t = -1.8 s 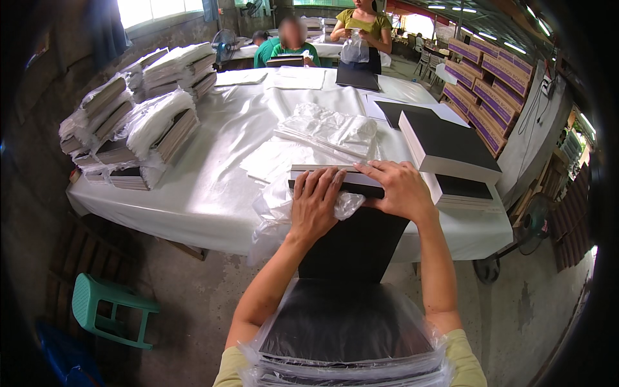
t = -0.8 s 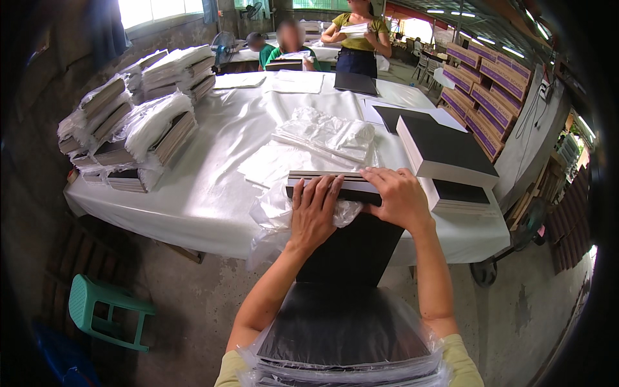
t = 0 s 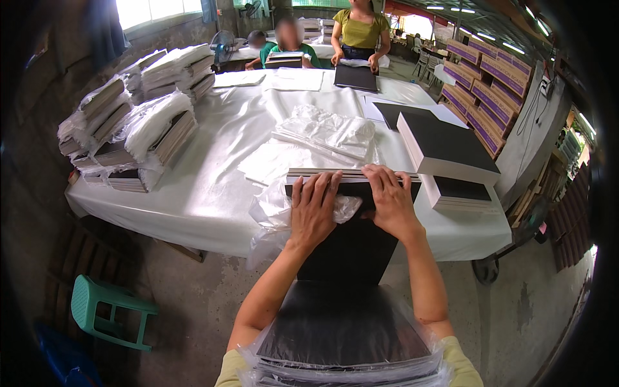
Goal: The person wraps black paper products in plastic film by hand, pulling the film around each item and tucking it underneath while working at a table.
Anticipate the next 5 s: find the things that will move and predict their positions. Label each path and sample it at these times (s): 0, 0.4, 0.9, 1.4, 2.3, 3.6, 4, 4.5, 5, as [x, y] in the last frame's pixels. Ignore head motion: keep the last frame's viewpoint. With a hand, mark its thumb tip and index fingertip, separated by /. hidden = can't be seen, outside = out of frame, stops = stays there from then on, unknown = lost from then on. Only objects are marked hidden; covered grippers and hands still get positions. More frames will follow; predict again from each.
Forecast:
bunch of thin plastic bags: [273, 217] [272, 216] [273, 216] [273, 216] [274, 216] [335, 236] [339, 237] [336, 240] [334, 242]
black-faced paper board: [349, 238] [348, 237] [348, 238] [349, 237] [349, 238] [352, 223] stops
right hand: [368, 211]/[366, 171] [367, 211]/[367, 170] [368, 210]/[367, 171] [367, 211]/[367, 171] [367, 209]/[367, 171] [335, 225]/[340, 199] [350, 209]/[355, 197] [347, 209]/[360, 185] [345, 210]/[354, 181]

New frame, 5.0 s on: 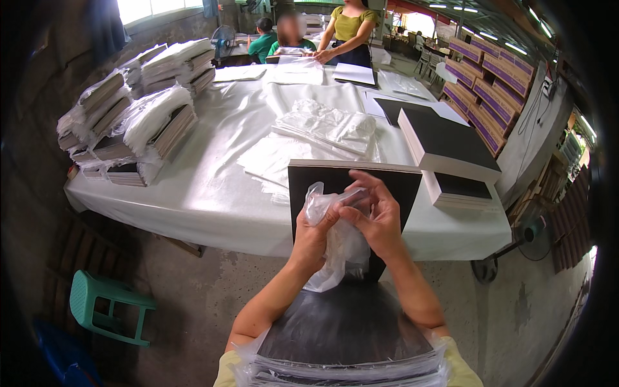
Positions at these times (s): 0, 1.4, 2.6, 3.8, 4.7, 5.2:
bunch of thin plastic bags: [334, 237] [329, 253] [331, 240] [333, 255] [295, 281] [257, 285]
clear plastic bag: hidden hidden [367, 242] [362, 243] [394, 239] [299, 259]
left hand: [336, 204]/[337, 199] [355, 217]/[351, 187] [369, 221]/[361, 199] [341, 212]/[340, 216] [284, 273]/[308, 270] [231, 256]/[265, 201]
right hand: [345, 204]/[354, 175] [364, 209]/[368, 197] [368, 198]/[372, 195] [381, 202]/[376, 212] [494, 205]/[469, 159] [389, 295]/[366, 281]

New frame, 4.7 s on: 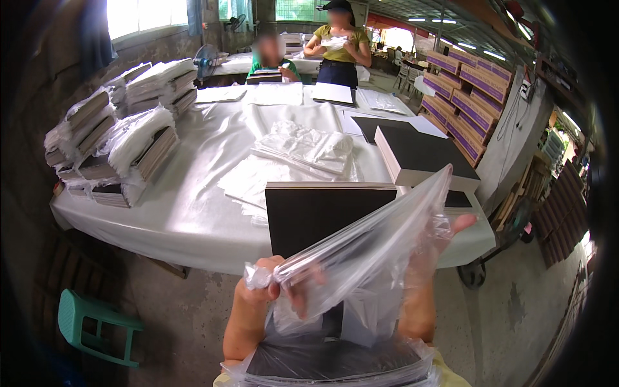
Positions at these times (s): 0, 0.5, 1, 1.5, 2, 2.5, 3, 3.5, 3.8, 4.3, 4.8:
bunch of thin plastic bags: [276, 300] [239, 305] [264, 298] [257, 294] [265, 273] [265, 274] [258, 275] [257, 293] [259, 307] [251, 317] [245, 325]
clear plastic bag: [372, 256] [278, 280] [327, 245] [334, 243] [333, 218] [331, 230] [331, 229] [338, 252] [331, 253] [330, 265] [324, 240]
black-faced paper board: [329, 227] [329, 227] [329, 227] [329, 227] [336, 244] [336, 252] [332, 262] [335, 269] [332, 258] [329, 265] [324, 241]
left hand: [264, 293]/[289, 290] [213, 277]/[244, 224] [237, 218]/[263, 211] [236, 267]/[258, 229] [252, 216]/[253, 182] [252, 230]/[261, 211] [259, 225]/[262, 221] [277, 246]/[282, 233] [268, 274]/[271, 268] [273, 290]/[275, 290] [241, 291]/[239, 294]
right hand: [474, 215]/[447, 172] [370, 310]/[346, 297] [422, 254]/[381, 216] [419, 267]/[399, 214] [398, 214]/[404, 188] [396, 219]/[405, 202] [413, 227]/[414, 219] [420, 250]/[412, 224] [390, 270]/[392, 258] [371, 302]/[369, 296] [395, 297]/[396, 296]

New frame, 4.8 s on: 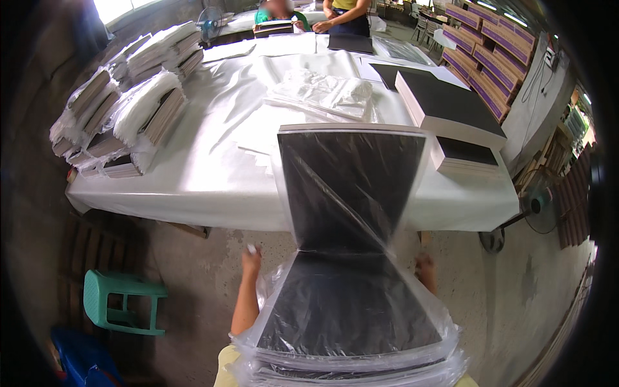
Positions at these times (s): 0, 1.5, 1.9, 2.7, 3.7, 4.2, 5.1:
bunch of thin plastic bags: [266, 281] [276, 256] [275, 268] [283, 225] [337, 215] [326, 228] [266, 222]
clear plastic bag: [348, 192] [367, 232] [364, 245] hidden hidden hidden hidden
clear plastic bag: hidden hidden hidden hidden hidden [359, 194] [347, 215]
black-faced paper board: [348, 192] [371, 233] [366, 246] [358, 308] stops
left hand: [262, 245]/[261, 249] [288, 226]/[269, 213] [292, 248]/[288, 239] [267, 185]/[291, 152] [361, 201]/[355, 188] [334, 181]/[335, 193] [339, 198]/[320, 159]
right hand: [418, 257]/[419, 255] [447, 229]/[455, 214] [405, 259]/[405, 254] [398, 214]/[396, 205] [365, 187]/[374, 165] [374, 182]/[374, 159] [374, 185]/[374, 184]

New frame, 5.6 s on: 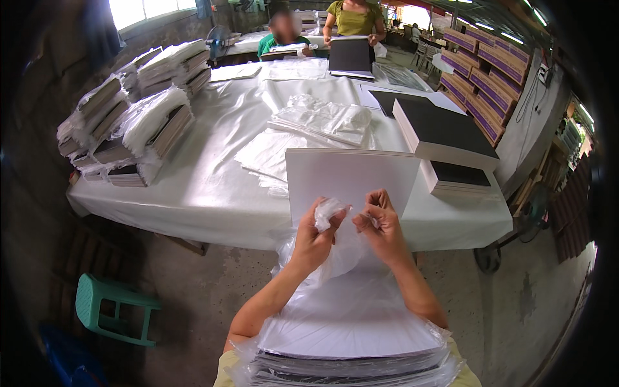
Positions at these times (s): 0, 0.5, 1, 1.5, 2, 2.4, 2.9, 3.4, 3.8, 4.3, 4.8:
bunch of thin plastic bags: [324, 242] [332, 253] [265, 279] [274, 265] [288, 265] [263, 242] [278, 255] [259, 231] [273, 235] [272, 243] [270, 273]
clear plastic bag: [350, 242] [367, 253] [353, 256] [351, 253] [375, 232] [317, 232] [349, 223] [347, 187] [348, 200] [356, 209] [349, 245]
white-faced paper board: [349, 203] [349, 203] [349, 203] [349, 203] [349, 203] [349, 203] [349, 203] [346, 211] [344, 228] [345, 238] [349, 248]
left hand: [342, 212]/[342, 209] [351, 273]/[359, 235] [243, 298]/[290, 275] [267, 274]/[296, 252] [300, 260]/[308, 244] [233, 221]/[258, 190] [292, 229]/[285, 201] [278, 193]/[286, 157] [269, 205]/[273, 187] [281, 205]/[284, 195] [281, 241]/[285, 232]
right hand: [352, 220]/[361, 225] [394, 196]/[385, 211] [430, 182]/[427, 205] [446, 268]/[422, 227] [461, 197]/[439, 188] [391, 274]/[371, 234] [413, 224]/[409, 196] [410, 183]/[417, 154] [434, 200]/[431, 186] [435, 220]/[438, 207] [411, 249]/[410, 235]

